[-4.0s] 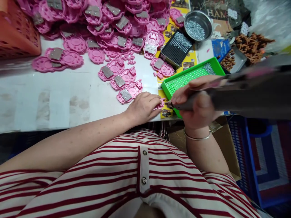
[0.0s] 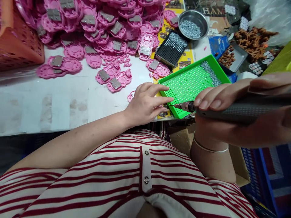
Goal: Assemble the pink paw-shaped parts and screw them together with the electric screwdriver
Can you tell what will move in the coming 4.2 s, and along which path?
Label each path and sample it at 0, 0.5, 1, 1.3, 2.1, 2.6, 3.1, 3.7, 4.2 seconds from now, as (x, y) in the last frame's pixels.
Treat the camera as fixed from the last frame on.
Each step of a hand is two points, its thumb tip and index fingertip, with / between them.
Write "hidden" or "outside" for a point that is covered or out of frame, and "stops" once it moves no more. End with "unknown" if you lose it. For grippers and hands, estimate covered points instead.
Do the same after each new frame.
grey electric screwdriver: hidden hidden (232, 99) (212, 77) (209, 78) (202, 61) (204, 59) (205, 62) (205, 53)
pink paw-shaped part with metal plate: (135, 96) (135, 96) (146, 94) (144, 93) (146, 93) stops
left hand: (168, 107)/(170, 100) (164, 109)/(163, 109) (155, 102)/(153, 93) (150, 96)/(149, 89) (156, 112)/(152, 100) (151, 96)/(151, 90) (152, 96)/(152, 87) (155, 100)/(152, 89) (153, 97)/(152, 91)

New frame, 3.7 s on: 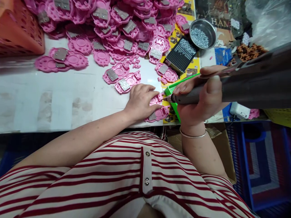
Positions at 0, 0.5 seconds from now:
grey electric screwdriver: (234, 87) (231, 76)
right hand: (209, 78)/(200, 70) (194, 75)/(186, 66)

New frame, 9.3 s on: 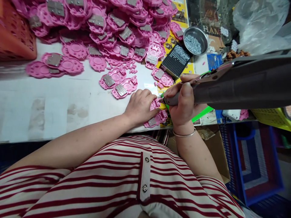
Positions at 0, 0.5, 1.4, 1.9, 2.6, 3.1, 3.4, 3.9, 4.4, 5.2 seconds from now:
grey electric screwdriver: (230, 88) (237, 94) (244, 124) (238, 115) (245, 105) (246, 110) (244, 124) (233, 118) (229, 106) (218, 79)
pink paw-shaped part with metal plate: (154, 104) (154, 103) (153, 119) stops
pink paw-shaped part with metal plate: (125, 88) (125, 88) (131, 84) (130, 85) (150, 100) (151, 101) (156, 101) (156, 101) (152, 100) (152, 99)
pink paw-shaped part with metal plate: (112, 79) (112, 79) (118, 74) (123, 75) (149, 88) (145, 87) stops
left hand: (158, 107)/(154, 100) (159, 107)/(155, 99) (139, 90)/(135, 80) (137, 91)/(125, 74) (155, 104)/(150, 92) (160, 103)/(157, 91) (166, 115)/(165, 112) (166, 115)/(160, 113) (156, 104)/(154, 100) (155, 105)/(153, 106)
right hand: (183, 87)/(178, 78) (205, 89)/(197, 78) (262, 111)/(255, 103) (254, 103)/(246, 94) (230, 95)/(221, 86) (256, 99)/(244, 91) (278, 124)/(251, 100) (250, 108)/(236, 98) (238, 94)/(224, 87) (185, 77)/(182, 71)

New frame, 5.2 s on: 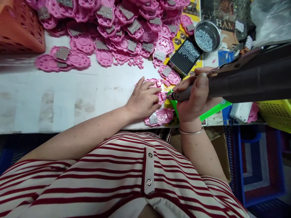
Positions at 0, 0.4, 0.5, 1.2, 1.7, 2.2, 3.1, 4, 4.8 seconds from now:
grey electric screwdriver: (234, 81) (240, 75) (241, 74) (261, 97) (258, 102) (246, 94) (243, 82) (245, 86) (242, 63)
left hand: (161, 104)/(159, 105) (161, 104)/(158, 105) (161, 103)/(158, 105) (162, 104)/(158, 106) (162, 104)/(158, 106) (162, 104)/(158, 105) (163, 104)/(158, 104) (164, 103)/(159, 91) (162, 102)/(158, 96)

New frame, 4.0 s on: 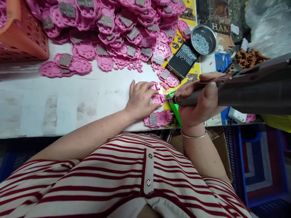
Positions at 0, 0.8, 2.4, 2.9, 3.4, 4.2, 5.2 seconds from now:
grey electric screwdriver: (234, 91) (232, 69) (232, 64) (225, 52) (230, 48) (249, 76) (231, 41)
left hand: (162, 105)/(158, 94) (161, 104)/(157, 98) (159, 108)/(154, 103) stops
right hand: (208, 86)/(202, 76) (188, 77)/(182, 71) (188, 66)/(183, 56) (173, 62)/(168, 61) (176, 57)/(171, 58) (212, 74)/(204, 66) (187, 50)/(173, 51)

